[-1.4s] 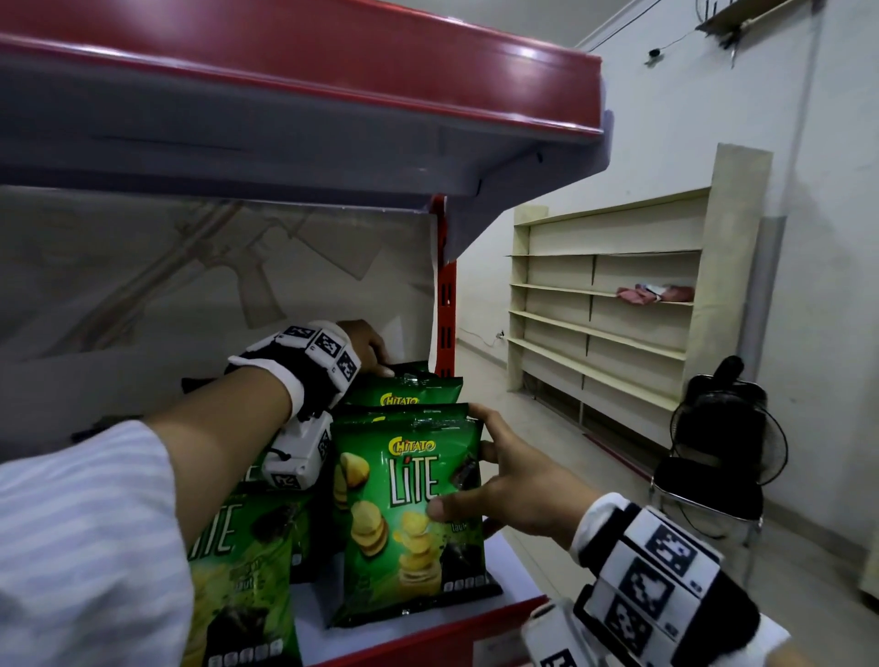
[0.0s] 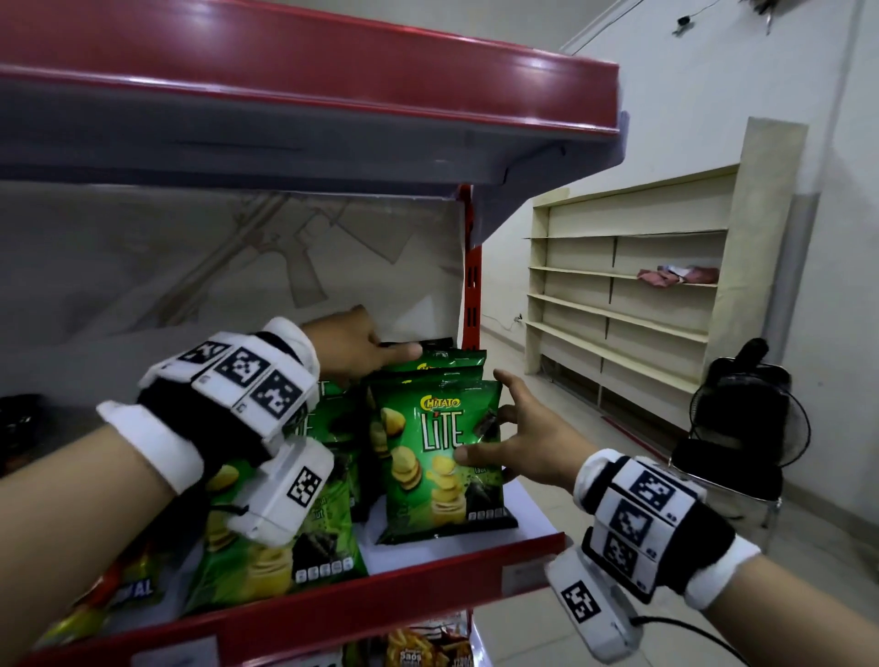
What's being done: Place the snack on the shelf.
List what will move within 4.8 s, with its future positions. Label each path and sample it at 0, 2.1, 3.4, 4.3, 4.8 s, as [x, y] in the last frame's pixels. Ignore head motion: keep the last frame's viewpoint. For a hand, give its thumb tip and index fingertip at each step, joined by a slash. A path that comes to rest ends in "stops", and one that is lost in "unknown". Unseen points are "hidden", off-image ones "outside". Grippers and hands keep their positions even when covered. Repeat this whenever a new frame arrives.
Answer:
green Chitato Lite chip bag: [439, 461] [426, 429] stops
green Chitato Lite chip bag: [268, 529] [301, 528] [304, 521] [319, 489] [335, 481]
left hand: [422, 344]/[383, 362] [291, 358]/[286, 348] [291, 434]/[303, 372] [305, 407]/[306, 368] [279, 393]/[302, 359]
right hand: [454, 455]/[488, 364] [284, 566]/[305, 435] [302, 535]/[310, 446] [315, 474]/[285, 416] [303, 497]/[287, 409]

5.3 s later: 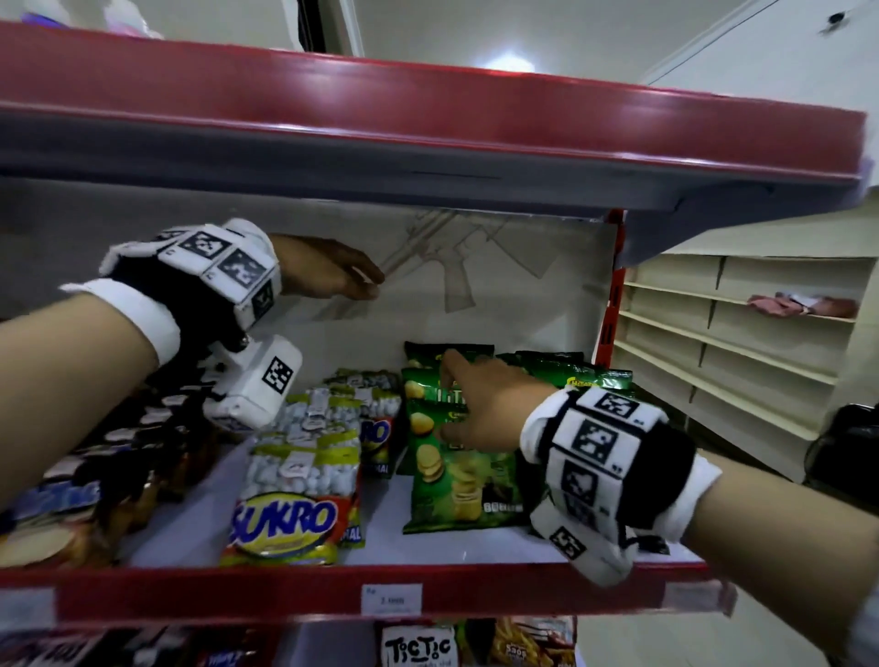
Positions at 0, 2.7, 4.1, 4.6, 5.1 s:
green Chitato Lite chip bag: [463, 468] [438, 466] stops

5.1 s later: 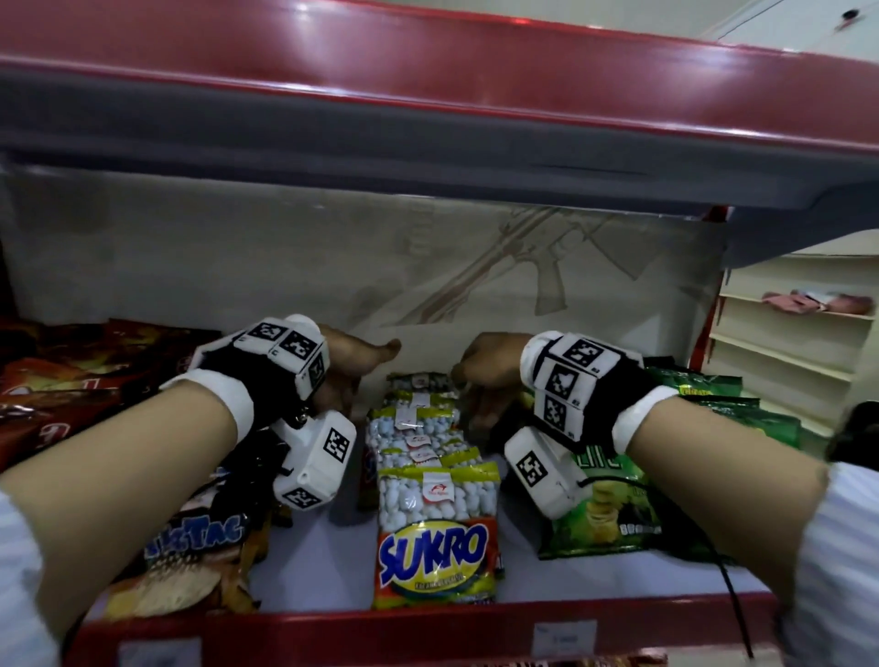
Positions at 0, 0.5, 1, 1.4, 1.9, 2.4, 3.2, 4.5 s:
yellow Sukro snack bag: [437, 539] [437, 539] [437, 539] [434, 515] [426, 498] [428, 496] [426, 502] [429, 517]
black Tic Tac snack bag: [185, 550] [185, 550] hidden hidden hidden hidden hidden [214, 535]
left hand: [398, 346]/[355, 399] [412, 418]/[397, 468] [392, 408]/[349, 430] [426, 434]/[423, 477] [423, 455]/[416, 456] [434, 415]/[396, 422] [438, 417]/[425, 399] [207, 494]/[176, 437]
right hand: [453, 374]/[458, 387] [430, 442]/[446, 433] [435, 429]/[459, 416] [453, 539]/[458, 437] [434, 523]/[464, 423] [437, 521]/[468, 429] [434, 505]/[456, 422] [167, 594]/[217, 477]

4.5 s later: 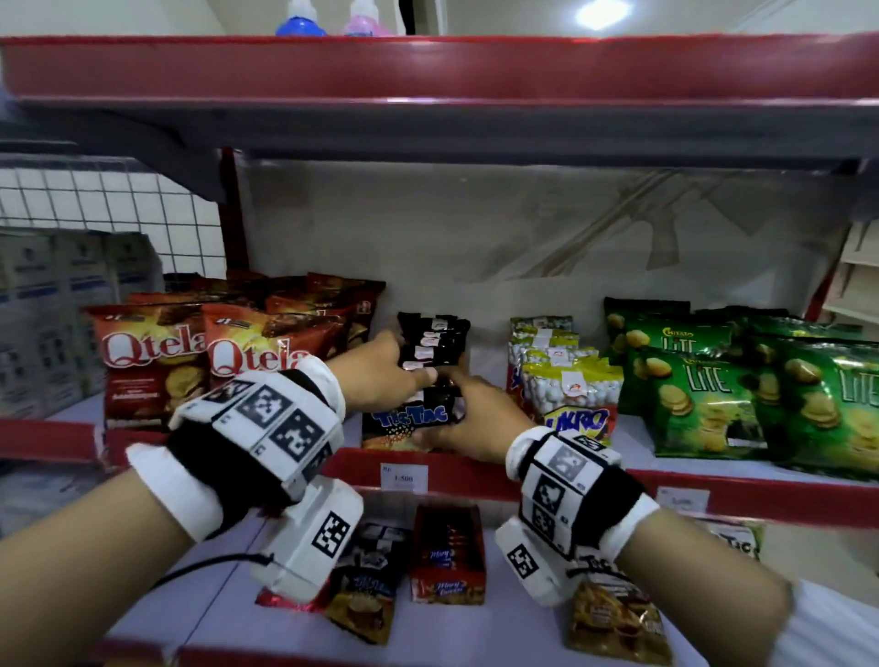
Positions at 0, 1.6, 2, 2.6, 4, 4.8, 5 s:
black Tic Tac snack bag: [409, 417] [440, 399] stops
right hand: [411, 432]/[423, 370] [445, 397]/[464, 379] [445, 395]/[464, 377] [442, 393]/[468, 375] [453, 393]/[479, 352] stops

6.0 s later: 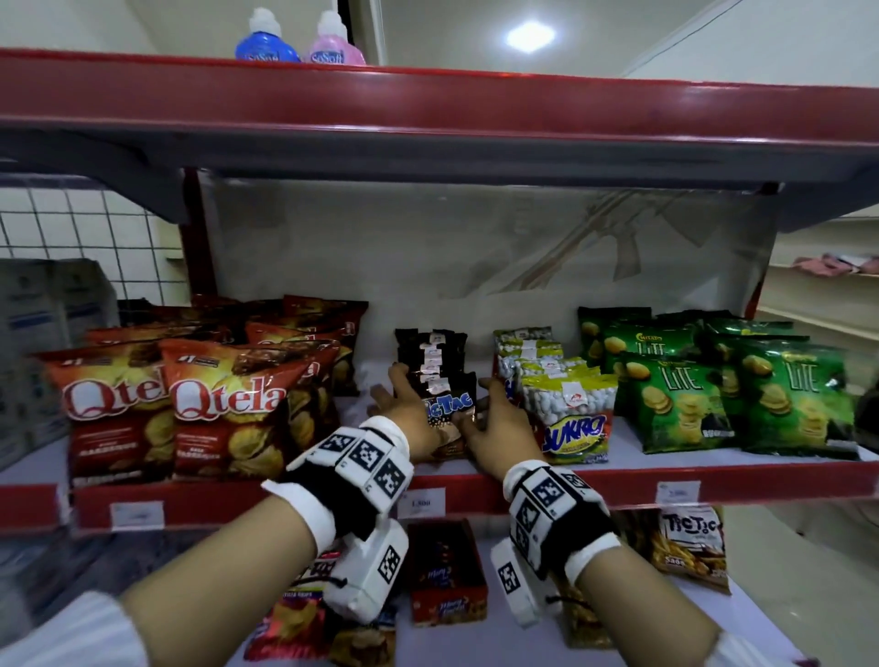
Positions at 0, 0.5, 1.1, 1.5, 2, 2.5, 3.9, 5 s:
black Tic Tac snack bag: [442, 415] [444, 418] [442, 417] [439, 419] [423, 416] stops
red Qtela chip bag: [233, 411] [233, 411] [233, 411] [233, 411] [233, 411] [222, 411] [239, 402] [280, 410]
red Qtela chip bag: [117, 415] [117, 415] [117, 415] [117, 415] [117, 415] [150, 406] [128, 404] [128, 404]
left hand: [444, 435]/[404, 374] [433, 439]/[405, 379] [450, 453]/[425, 386] [452, 425]/[423, 381] [194, 365]/[156, 321] [138, 432]/[53, 349] [218, 339]/[257, 318] [262, 431]/[284, 325]
right hand: [455, 413]/[473, 380] [509, 408]/[508, 385] [554, 422]/[542, 397] [562, 421]/[572, 378] [376, 364]/[400, 311] [193, 459]/[300, 360] [342, 326]/[338, 317] [351, 303]/[346, 305]

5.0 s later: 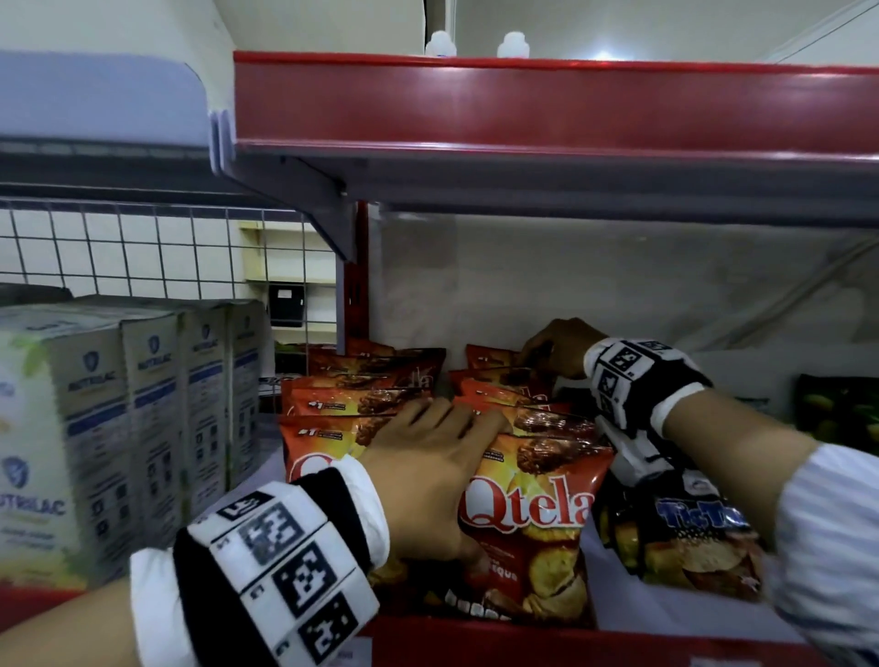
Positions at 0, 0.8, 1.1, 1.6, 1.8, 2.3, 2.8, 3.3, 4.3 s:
red Qtela chip bag: [522, 523] [555, 523] [555, 523] [555, 523] [555, 523] [555, 523] [555, 523] [540, 517] [538, 526]
red Qtela chip bag: [330, 468] [330, 468] [330, 468] [330, 468] [330, 468] [330, 468] [385, 515] [389, 501] [378, 505]
left hand: [497, 549]/[513, 402] [518, 452]/[478, 331] [310, 306]/[287, 327] [324, 324]/[340, 380] [321, 331]/[352, 378] [320, 332]/[346, 388] [389, 545]/[357, 392] [426, 557]/[376, 423] [390, 540]/[270, 398]
right hand: [533, 361]/[519, 361] [535, 331]/[517, 327] [471, 317]/[458, 314] [446, 355]/[436, 349] [449, 354]/[437, 346] [451, 345]/[434, 341] [542, 448]/[498, 389] [546, 524]/[548, 392] [551, 505]/[632, 413]

